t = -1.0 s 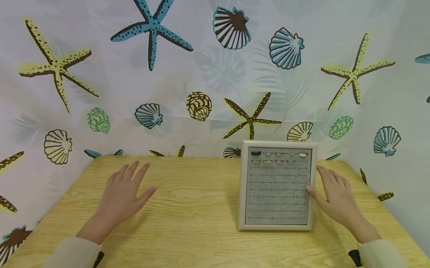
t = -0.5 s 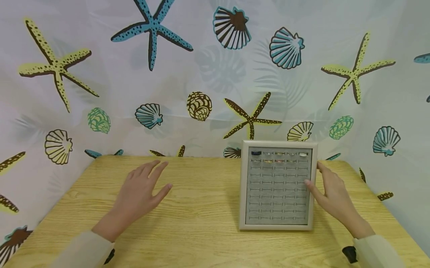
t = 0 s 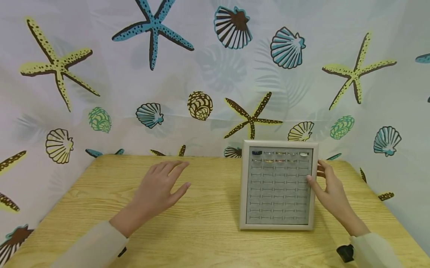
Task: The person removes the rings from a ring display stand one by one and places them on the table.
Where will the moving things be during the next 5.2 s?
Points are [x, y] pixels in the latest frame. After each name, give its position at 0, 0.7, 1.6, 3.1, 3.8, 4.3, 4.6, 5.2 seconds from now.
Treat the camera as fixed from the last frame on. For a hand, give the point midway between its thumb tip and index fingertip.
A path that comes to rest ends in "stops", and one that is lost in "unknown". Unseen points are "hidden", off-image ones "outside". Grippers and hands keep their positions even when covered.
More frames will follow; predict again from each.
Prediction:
left hand: [181, 170] [203, 169] [232, 167] [244, 158] [244, 159] [243, 160] [243, 161] [238, 164]

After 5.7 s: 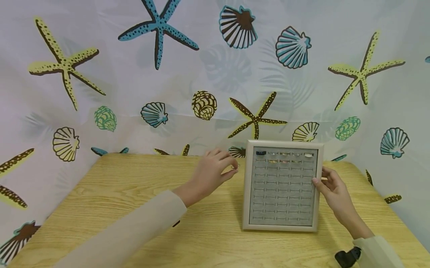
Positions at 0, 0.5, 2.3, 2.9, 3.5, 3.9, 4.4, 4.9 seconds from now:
thin rose-gold ring: [239, 168] [224, 181] [212, 195] [211, 196] [211, 196] [211, 196] hidden hidden
left hand: [224, 166] [211, 177] [201, 192] [206, 182] [220, 167] [230, 160] [244, 156] [247, 152]

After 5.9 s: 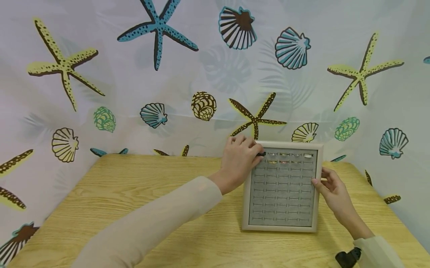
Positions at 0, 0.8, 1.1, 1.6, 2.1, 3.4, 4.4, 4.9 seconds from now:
black band ring: [261, 154] [261, 155] [260, 155] [259, 155] [256, 157] [223, 195] [221, 205] [222, 205]
left hand: [247, 152] [246, 153] [246, 153] [245, 153] [241, 157] [212, 191] [211, 200] [211, 199]

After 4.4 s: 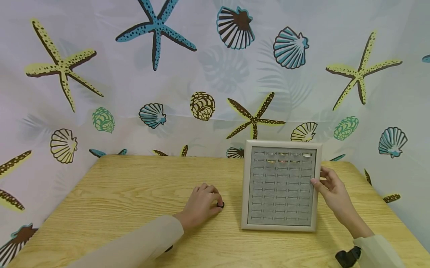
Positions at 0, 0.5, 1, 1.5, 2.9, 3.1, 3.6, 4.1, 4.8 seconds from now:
left hand: [210, 201] [211, 199] [217, 184] [226, 172] [254, 160] stops

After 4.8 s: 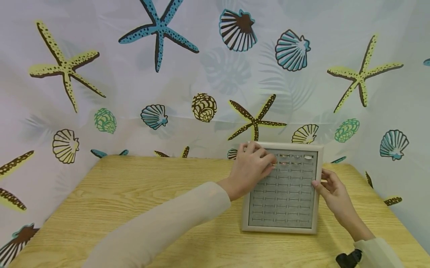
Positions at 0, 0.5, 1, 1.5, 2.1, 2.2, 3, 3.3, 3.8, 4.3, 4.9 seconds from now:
gold ring: [273, 166] [273, 169] [250, 173] [224, 184] [211, 200] [210, 202] [210, 207] stops
left hand: [259, 162] [257, 166] [237, 171] [214, 181] [203, 195] [202, 196] [202, 201] [201, 202] [206, 191] [218, 176] [235, 162]

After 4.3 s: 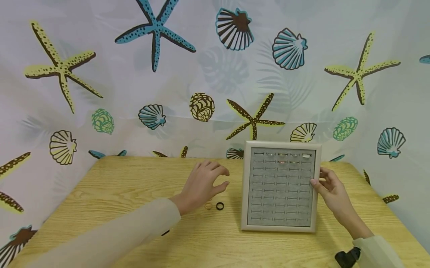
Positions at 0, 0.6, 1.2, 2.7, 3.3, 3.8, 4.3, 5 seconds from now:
silver ring: [271, 154] [271, 154] [271, 154] [271, 155] [273, 155] [266, 159] [245, 165] [212, 184]
left hand: [216, 175] [233, 161] [248, 155] [255, 151] [256, 152] [250, 157] [232, 163] [202, 179]

